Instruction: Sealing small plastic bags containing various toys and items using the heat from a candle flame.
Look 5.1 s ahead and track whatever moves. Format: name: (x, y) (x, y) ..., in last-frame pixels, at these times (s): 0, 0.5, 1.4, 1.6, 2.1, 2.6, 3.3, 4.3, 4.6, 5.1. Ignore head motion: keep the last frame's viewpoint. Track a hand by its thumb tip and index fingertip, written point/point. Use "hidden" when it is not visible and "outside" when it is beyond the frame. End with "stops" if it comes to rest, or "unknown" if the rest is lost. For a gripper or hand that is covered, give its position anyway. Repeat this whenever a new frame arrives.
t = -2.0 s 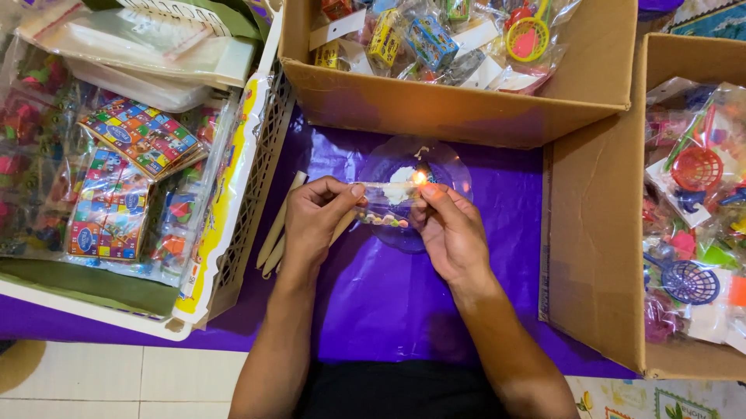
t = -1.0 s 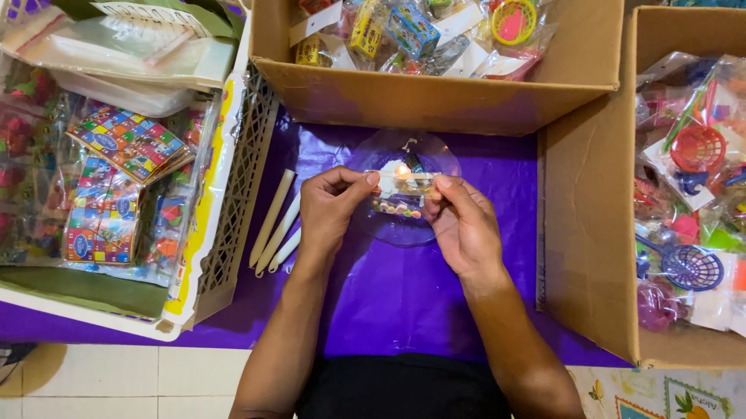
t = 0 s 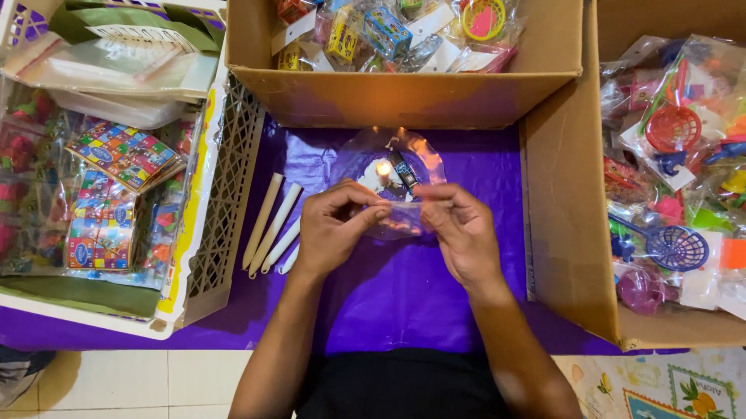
clear bag of colorful beads: (402, 216) (397, 219) (394, 228) (393, 223) (410, 239) (410, 253) (373, 221) (351, 207) (349, 205) (345, 205)
left hand: (390, 210)/(383, 204) (386, 212)/(381, 210) (392, 234)/(387, 215) (385, 214)/(381, 213) (396, 257)/(419, 235) (405, 242)/(392, 198) (346, 205)/(348, 201) (321, 190)/(325, 196) (318, 191)/(322, 197) (311, 188)/(317, 197)
right hand: (425, 205)/(419, 188) (402, 218)/(407, 199) (408, 220)/(410, 218) (401, 224)/(410, 199) (404, 271)/(419, 230) (439, 240)/(426, 241) (397, 197)/(398, 194) (379, 185)/(386, 186) (377, 183)/(382, 185) (373, 182)/(372, 182)

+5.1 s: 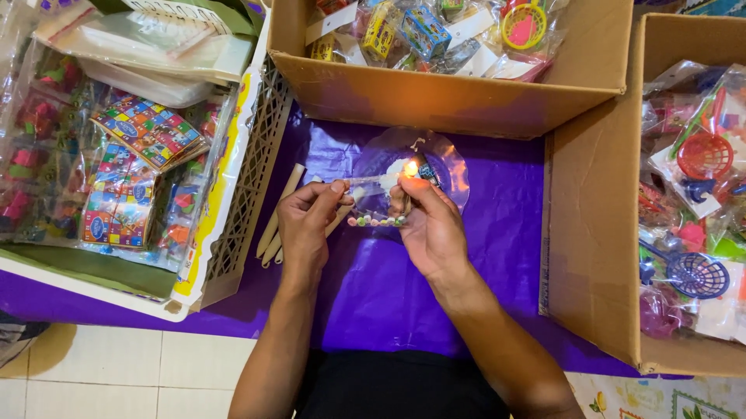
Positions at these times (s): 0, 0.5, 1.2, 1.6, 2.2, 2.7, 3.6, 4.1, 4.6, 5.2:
clear bag of colorful beads: (374, 203) (380, 200) (391, 199) (404, 199) (419, 197) (434, 198) (461, 209) (455, 209) (450, 208) (436, 203)
left hand: (344, 182)/(348, 192) (352, 179)/(355, 189) (363, 175)/(367, 184) (377, 173)/(380, 184) (397, 171)/(395, 179) (411, 171)/(408, 180) (441, 181)/(442, 184) (437, 177)/(437, 191) (423, 180)/(427, 188) (407, 179)/(411, 189)
right hand: (404, 182)/(403, 182) (412, 179)/(408, 178) (425, 178)/(421, 182) (437, 178)/(432, 180) (452, 180)/(447, 177) (466, 180)/(464, 182) (495, 195)/(490, 194) (491, 196)/(487, 193) (488, 194)/(482, 191) (475, 188)/(468, 185)

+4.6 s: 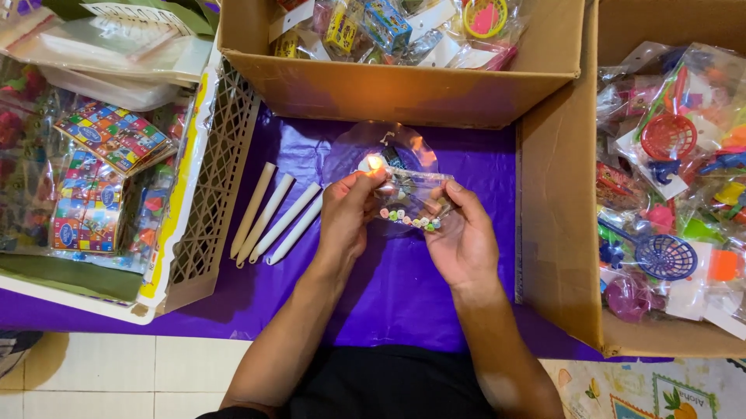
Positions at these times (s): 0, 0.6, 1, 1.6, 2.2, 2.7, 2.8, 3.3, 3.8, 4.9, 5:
clear bag of colorful beads: (413, 201) (399, 197) (383, 194) (346, 198) (355, 233) (376, 251) (378, 257) (392, 251) (389, 253) (399, 240) (399, 240)
left hand: (384, 174)/(389, 182) (369, 174)/(375, 184) (353, 167)/(360, 179) (310, 182)/(316, 183) (343, 213)/(342, 208) (376, 256)/(373, 219) (375, 246)/(372, 232) (381, 248)/(378, 237) (385, 245)/(381, 235) (383, 242)/(381, 222) (384, 243)/(382, 221)
right hand: (450, 186)/(444, 183) (435, 181)/(429, 178) (420, 177)/(415, 176) (377, 174)/(375, 177) (386, 227)/(388, 209) (397, 236)/(399, 240) (393, 244)/(396, 240) (413, 235)/(410, 234) (397, 241)/(396, 241) (413, 238)/(425, 216) (415, 235)/(426, 215)

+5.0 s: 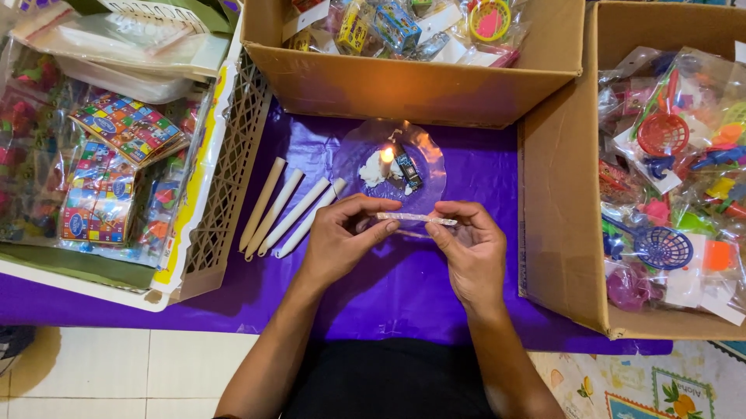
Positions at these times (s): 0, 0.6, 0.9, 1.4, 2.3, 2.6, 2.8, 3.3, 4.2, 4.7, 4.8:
clear bag of colorful beads: (414, 226) (406, 228) (398, 239) (406, 251) (443, 22) (414, 32) hidden hidden hidden hidden hidden
bagged red toy box: (615, 182) (615, 182) (615, 182) (615, 182) hidden hidden hidden hidden (616, 190) outside outside
left hand: (400, 228)/(398, 207) (389, 226)/(387, 214) (387, 223)/(384, 209) (391, 236)/(387, 232) (327, 60)/(339, 44) (321, 50)/(332, 44) (324, 52)/(332, 50) (348, 81)/(361, 49) (591, 291)/(625, 282) (637, 254)/(699, 209) (682, 269)/(728, 183)
right hand: (428, 222)/(439, 203) (430, 219)/(434, 213) (408, 239)/(408, 231) (394, 281)/(399, 232) (438, 24)/outside (407, 43)/(398, 36) (422, 43)/(409, 6) (594, 45)/(590, 11) (605, 213)/(621, 163) (708, 221)/outside (704, 227)/outside

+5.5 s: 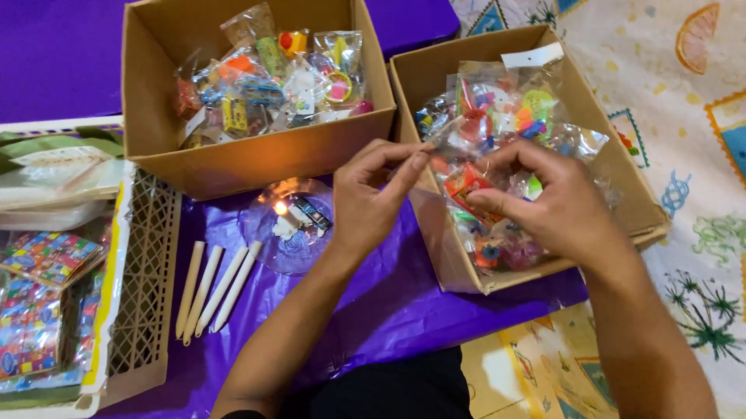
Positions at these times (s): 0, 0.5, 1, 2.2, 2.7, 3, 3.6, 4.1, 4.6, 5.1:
bagged red toy box: (469, 186) (462, 159) (305, 58) (228, 112) stops
bagged red toy strainer: (472, 123) (472, 123) hidden (475, 122) (449, 155) (408, 231) (363, 330) (373, 334) (368, 334) (366, 335)
left hand: (423, 157)/(428, 146) (446, 157)/(429, 106) (236, 86)/(222, 58) (372, 150)/(376, 124) (416, 138)/(410, 88) (403, 205)/(411, 188) (340, 292)/(342, 286) (338, 297)/(342, 287) (331, 299)/(335, 291) (335, 294)/(336, 292)
right hand: (471, 199)/(480, 175) (462, 145)/(467, 132) (315, 76)/(312, 50) (498, 84)/(501, 61) (493, 97)/(492, 95) (452, 156)/(449, 149) (353, 283)/(343, 269) (359, 284)/(350, 271) (354, 283)/(347, 269) (352, 280)/(347, 267)

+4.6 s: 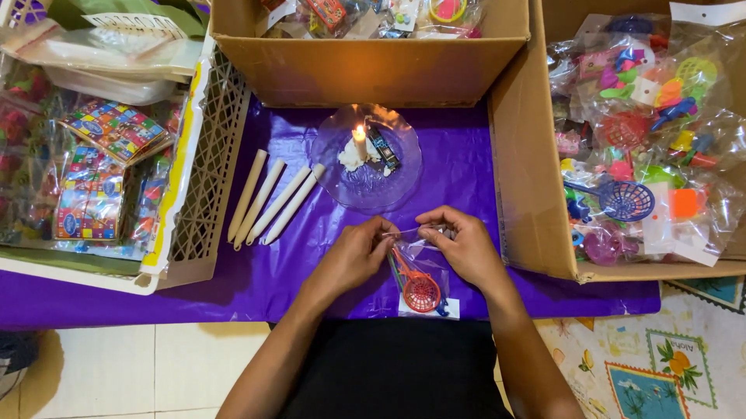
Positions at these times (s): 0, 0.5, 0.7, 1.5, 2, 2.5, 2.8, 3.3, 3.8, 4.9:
left hand: (394, 245)/(399, 238) (399, 242)/(399, 240) (399, 242)/(403, 230) (400, 237)/(402, 229) (394, 235)/(402, 231) (393, 236)/(399, 233) (394, 237)/(395, 236) (387, 246)/(396, 238) (387, 248)/(400, 237) (372, 243)/(384, 236)
right hand: (420, 235)/(416, 219) (420, 232)/(417, 217) (423, 233)/(419, 218) (420, 234)/(416, 222) (428, 228)/(418, 226) (433, 235)/(420, 230) (432, 239)/(424, 235) (429, 239)/(424, 235) (445, 238)/(425, 222) (453, 241)/(436, 236)

